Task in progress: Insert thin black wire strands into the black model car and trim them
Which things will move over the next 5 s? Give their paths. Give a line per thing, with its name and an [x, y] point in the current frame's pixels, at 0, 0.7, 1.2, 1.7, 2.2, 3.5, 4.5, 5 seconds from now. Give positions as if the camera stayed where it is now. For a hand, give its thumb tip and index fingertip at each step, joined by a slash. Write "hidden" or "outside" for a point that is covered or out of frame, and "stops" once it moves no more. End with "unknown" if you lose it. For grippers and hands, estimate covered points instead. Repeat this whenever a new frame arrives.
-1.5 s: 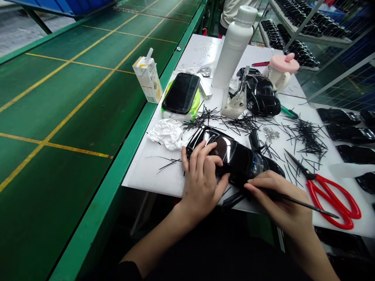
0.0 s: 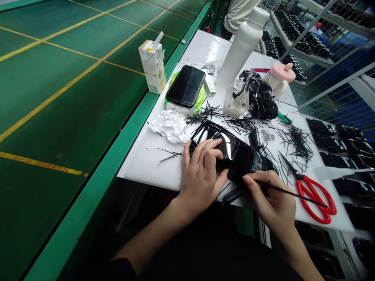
black tweezers: [290, 193] [307, 197] [297, 198] [297, 199] [297, 200] [287, 192] [291, 200] [284, 189]
right hand: [245, 180]/[245, 183] [253, 180]/[255, 183] [246, 183]/[246, 184] [245, 182]/[246, 185] [245, 182]/[246, 184] [243, 178]/[243, 183] [243, 181]/[244, 185] [241, 179]/[240, 181]

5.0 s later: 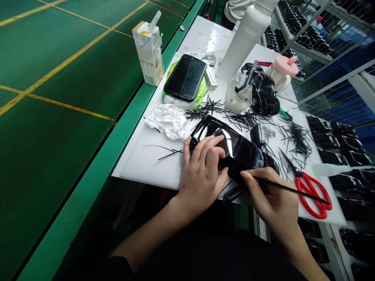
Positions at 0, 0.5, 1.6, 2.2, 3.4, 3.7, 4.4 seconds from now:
black model car: [234, 150] [235, 150] [234, 150] [235, 152] [236, 158] stops
black tweezers: [289, 189] [286, 188] [286, 185] [304, 191] outside [296, 167] [274, 165]
thin applicator stick: [251, 76] [251, 76] [251, 76] [251, 76] [251, 76] [251, 76] [240, 84]
left hand: [224, 164]/[225, 161] [224, 166]/[225, 162] [224, 165]/[224, 162] [224, 165]/[224, 164] [221, 166]/[223, 163] [226, 166]/[224, 158] [216, 166]/[221, 156]
right hand: [243, 178]/[242, 180] [244, 174]/[244, 178] [242, 175]/[243, 179] [249, 175]/[249, 179] [344, 179]/[346, 186] [289, 158]/[285, 155] [247, 70]/[255, 81]

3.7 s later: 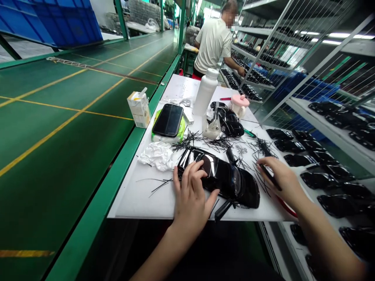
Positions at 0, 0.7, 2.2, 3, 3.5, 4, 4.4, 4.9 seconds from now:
black model car: [220, 176] [220, 179] [220, 178] [220, 178] [220, 178] [208, 171] [205, 168] [198, 177]
black tweezers: [270, 176] [255, 177] stops
thin applicator stick: [215, 113] [211, 120] [242, 190] [215, 115] [218, 111] stops
left hand: [213, 186]/[209, 180] [206, 188]/[207, 178] [209, 201]/[214, 172] [190, 186]/[184, 166] unknown
right hand: [261, 169]/[258, 167] [213, 112]/[220, 117] [243, 188]/[246, 194] [217, 114]/[219, 113] [258, 179]/[249, 167] [269, 245]/[248, 229] [266, 171]/[249, 168] [267, 172]/[253, 175]

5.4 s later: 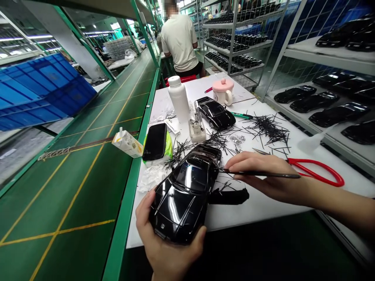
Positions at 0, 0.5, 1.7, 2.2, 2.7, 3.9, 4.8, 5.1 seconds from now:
black model car: [187, 190] [188, 191] [200, 175] [200, 187] [198, 166] stops
black tweezers: [261, 173] [251, 181] [264, 173] [281, 160] [260, 165] hidden hidden hidden
thin black wire strand: hidden hidden [222, 185] [231, 172] [219, 177] [219, 174] [222, 179] [222, 180]
left hand: [196, 219]/[148, 193] [199, 222]/[154, 195] [194, 200]/[194, 182] [213, 172]/[219, 174] [211, 173]/[210, 167] [214, 177]/[214, 171] [219, 181]/[220, 178] [218, 182]/[220, 179]
right hand: [239, 177]/[230, 178] [234, 181]/[223, 181] [241, 185]/[236, 182] [258, 169]/[254, 166] [256, 156]/[261, 162] [237, 167]/[235, 167] [225, 181]/[226, 183] [224, 180]/[224, 183]

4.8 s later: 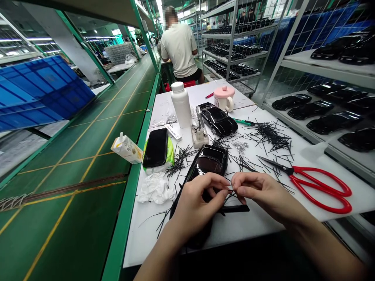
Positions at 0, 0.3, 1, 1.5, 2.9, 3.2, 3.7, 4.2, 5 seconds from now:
thin black wire strand: [231, 189] [230, 190] [231, 191] [231, 191] [228, 188] [226, 187] [228, 188] [235, 189] [222, 182]
left hand: [227, 191]/[229, 188] [226, 192]/[229, 189] [229, 194]/[231, 190] [229, 193]/[231, 191] [229, 192]/[228, 190] [226, 190]/[223, 190] [228, 192]/[221, 192] [224, 190]/[227, 184] [218, 184]/[221, 183]
right hand: [234, 191]/[235, 193] [233, 190]/[232, 193] [233, 191]/[232, 195] [232, 193]/[232, 197] [235, 188]/[230, 191] [232, 190]/[227, 189] [235, 189]/[230, 192] [249, 193]/[248, 199] [225, 182]/[222, 175]

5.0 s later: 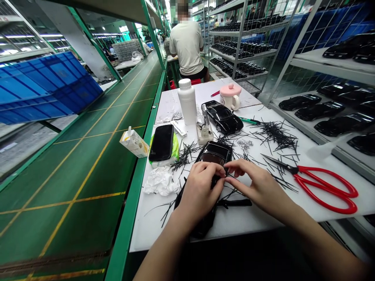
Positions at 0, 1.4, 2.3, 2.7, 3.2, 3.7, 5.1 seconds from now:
black model car: [210, 168] [210, 169] [208, 184] [209, 190] [204, 189] [205, 189] [203, 195]
thin black wire strand: [226, 176] [226, 178] [226, 184] [225, 188] [220, 188] [220, 191] [231, 182]
left hand: [222, 178]/[224, 177] [222, 179]/[224, 181] [218, 175]/[220, 174] [217, 177]/[220, 170] [209, 157]/[209, 154] [210, 157]/[211, 155] [228, 183]/[228, 184]
right hand: [228, 177]/[225, 170] [229, 179]/[228, 181] [231, 184]/[226, 186] [230, 190]/[226, 194] [227, 189]/[219, 192] [228, 193]/[220, 194] [236, 182]/[231, 186]

